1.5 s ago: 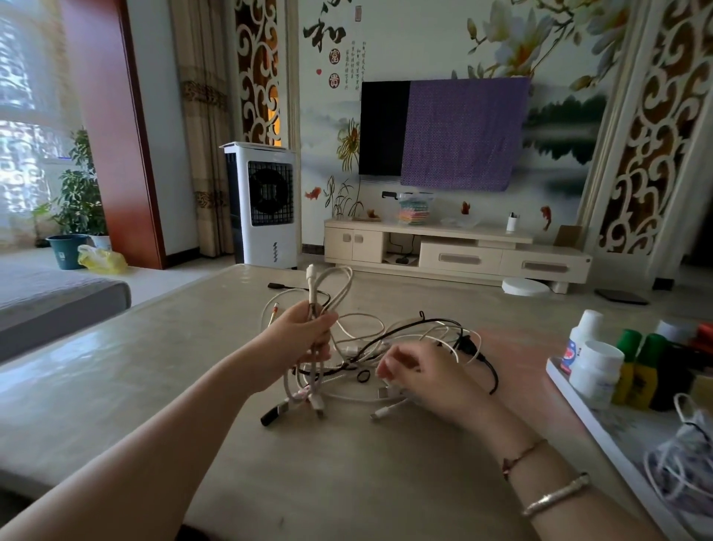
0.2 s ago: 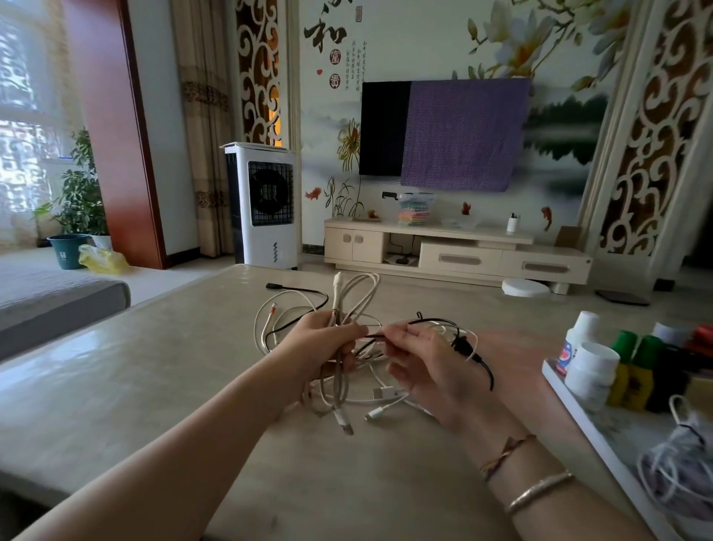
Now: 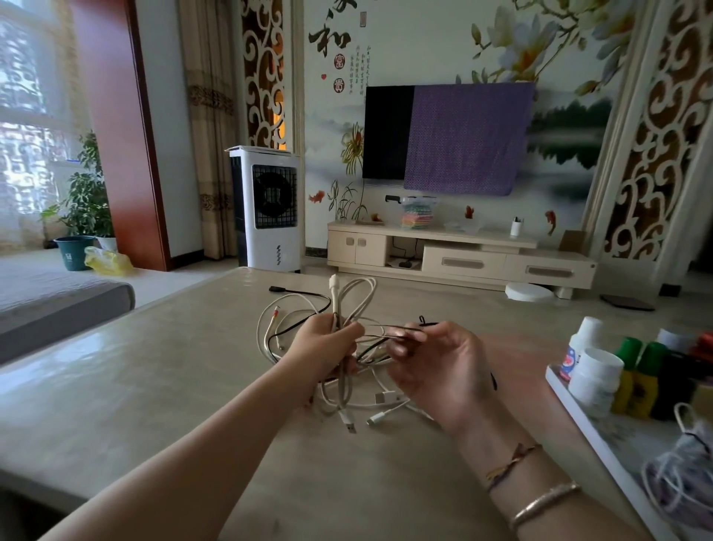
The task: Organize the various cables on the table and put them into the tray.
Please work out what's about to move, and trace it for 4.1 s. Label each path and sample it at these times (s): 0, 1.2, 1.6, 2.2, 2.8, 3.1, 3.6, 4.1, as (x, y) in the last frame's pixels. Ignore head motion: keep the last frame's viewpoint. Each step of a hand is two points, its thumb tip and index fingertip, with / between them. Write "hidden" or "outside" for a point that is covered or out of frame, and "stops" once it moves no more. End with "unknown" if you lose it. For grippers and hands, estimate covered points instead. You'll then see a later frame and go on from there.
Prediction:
beige cable with white plug and black tie: (345, 344) (375, 366) (360, 361) (375, 358) (395, 341) (387, 338) (384, 339) (424, 332)
left hand: (362, 328)/(355, 337) (391, 367)/(388, 367) (372, 361)/(367, 362) (388, 365)/(364, 364) (406, 333)/(392, 333) (384, 323)/(371, 326) (373, 331)/(363, 332) (423, 338)/(418, 343)
right hand: (416, 336)/(419, 342) (444, 293)/(412, 298) (424, 305)/(405, 296) (390, 347)/(382, 346) (394, 340)/(386, 321) (386, 338)/(379, 330) (410, 343)/(405, 331) (455, 322)/(443, 323)

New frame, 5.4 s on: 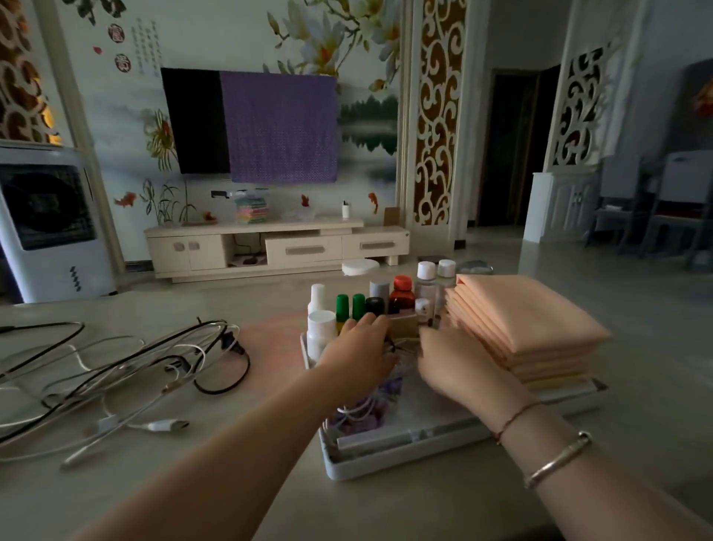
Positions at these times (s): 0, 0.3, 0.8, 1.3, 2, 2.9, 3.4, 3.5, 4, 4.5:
beige cable with white plug and black tie: (403, 346) (392, 354) (374, 355) (355, 356) stops
beige cable with metal plugs and black tie: hidden hidden hidden (37, 399) (98, 395) (106, 368) (148, 364) (130, 362) (82, 378) (37, 408)
left hand: (397, 352)/(391, 326) (377, 364)/(387, 351) (235, 345)/(258, 352) (47, 410)/(45, 404) (37, 404)/(40, 403) (105, 372)/(110, 363) (135, 390)/(124, 377) (114, 359)/(86, 356) (31, 346)/(32, 360) (45, 425)/(34, 420)
right hand: (419, 350)/(416, 346) (406, 358)/(397, 332) (302, 331)/(293, 322) (123, 369)/(79, 382) (191, 374)/(171, 370) (123, 361)/(118, 364) (201, 361)/(183, 369) (177, 339)/(168, 339) (141, 371)/(137, 368) (72, 389)/(37, 397)

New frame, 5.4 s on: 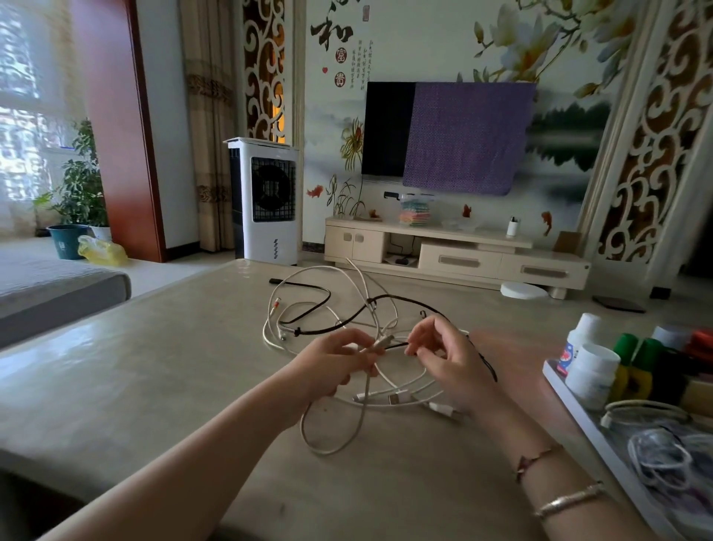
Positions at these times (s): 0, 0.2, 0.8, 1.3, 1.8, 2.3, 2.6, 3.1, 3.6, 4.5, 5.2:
beige cable with metal plugs and black tie: (365, 368) (356, 368) (339, 340) (332, 322) (328, 312) (335, 288) (346, 293) (349, 312) (329, 292) (331, 322) (352, 320)
black power cord: (384, 297) (384, 297) (371, 286) (353, 276) (344, 269) (388, 311) stops
left hand: (376, 355)/(380, 352) (367, 362)/(376, 360) (339, 354)/(349, 356) (321, 345)/(336, 350) (325, 327)/(339, 335) (328, 279)/(342, 303) (345, 280)/(359, 301) (372, 312)/(369, 313) (345, 284)/(346, 286) (350, 303)/(346, 310) (371, 303)/(368, 314)
right hand: (417, 349)/(407, 341) (403, 351)/(378, 328) (381, 317)/(370, 288) (377, 317)/(365, 293) (353, 298)/(348, 279) (385, 263)/(382, 275) (374, 275)/(372, 289) (354, 282)/(359, 292) (367, 311)/(351, 319) (422, 307)/(413, 306) (395, 308)/(392, 306)

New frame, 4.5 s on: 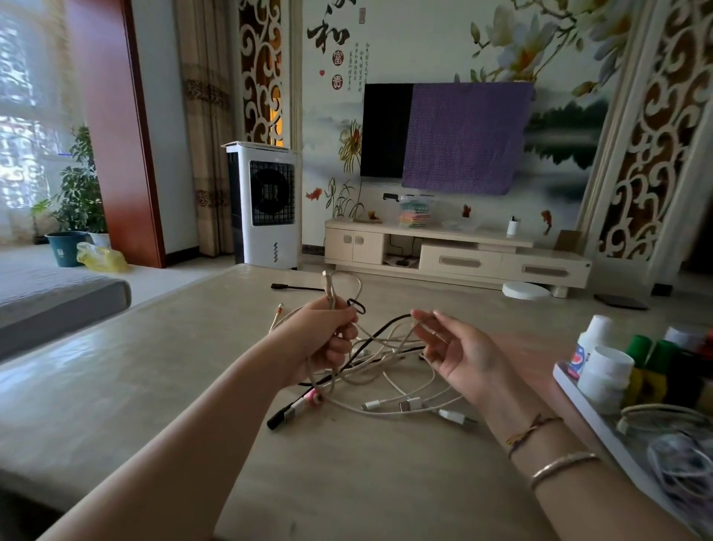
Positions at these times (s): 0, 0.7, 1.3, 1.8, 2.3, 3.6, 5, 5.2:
beige cable with metal plugs and black tie: (338, 329) (359, 328) (360, 318) (369, 317) (361, 311) (353, 325) (378, 339) (375, 340)
left hand: (357, 310)/(354, 317) (379, 309)/(376, 320) (373, 290)/(375, 307) (381, 309)/(390, 321) (377, 304)/(394, 296) (370, 309)/(383, 309) (394, 330)/(403, 328) (390, 298)/(418, 320)
right hand: (431, 313)/(421, 311) (404, 314)/(401, 312) (433, 287)/(429, 306) (428, 294)/(422, 313) (404, 332)/(398, 307) (397, 321)/(398, 310) (392, 321)/(392, 318) (384, 326)/(384, 318)

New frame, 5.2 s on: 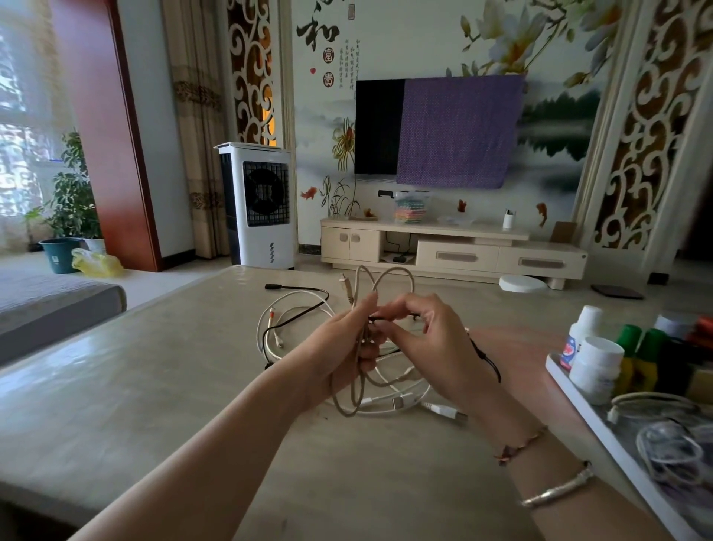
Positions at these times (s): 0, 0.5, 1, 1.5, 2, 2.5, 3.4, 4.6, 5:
beige cable with metal plugs and black tie: (364, 337) (361, 333) (350, 328) (370, 315) (378, 366) (371, 350) (389, 337) (366, 325) (502, 360)
left hand: (378, 294)/(407, 316) (371, 297)/(391, 306) (359, 294)/(365, 314) (384, 305)/(383, 321) (404, 364)/(399, 404) (390, 349)/(357, 350) (388, 339)/(392, 331) (367, 291)/(377, 306) (527, 334)/(517, 340)
right hand: (373, 323)/(373, 315) (366, 337)/(362, 328) (389, 323)/(400, 336) (402, 287)/(396, 292) (397, 308)/(378, 317) (372, 341)/(369, 340) (418, 319)/(419, 276) (401, 311)/(391, 321) (510, 342)/(519, 338)

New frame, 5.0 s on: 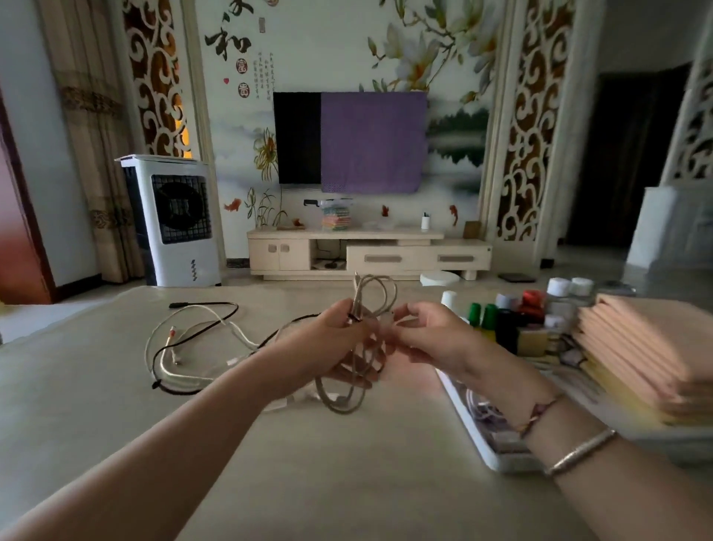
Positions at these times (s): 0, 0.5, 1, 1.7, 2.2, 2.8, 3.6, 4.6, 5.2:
beige cable with metal plugs and black tie: (359, 344) (585, 326) (573, 393) (528, 389) (490, 386) stops
thick white USB cable: (292, 402) (292, 402) (292, 402) (292, 402) (292, 402) (281, 400) (272, 352) (253, 345) (246, 341)
left hand: (382, 320)/(378, 326) (566, 362)/(571, 316) (585, 409)/(566, 372) (309, 341)/(338, 339) (219, 365)/(230, 363) (217, 394)/(232, 384) (258, 335)/(263, 347) (254, 290)/(261, 304) (210, 280)/(212, 288)
right hand: (371, 328)/(382, 324) (594, 327)/(568, 326) (608, 395)/(567, 366) (434, 343)/(400, 332) (286, 361)/(266, 367) (310, 361)/(296, 351) (300, 314)/(296, 310) (265, 318)/(273, 318) (292, 370)/(289, 377)

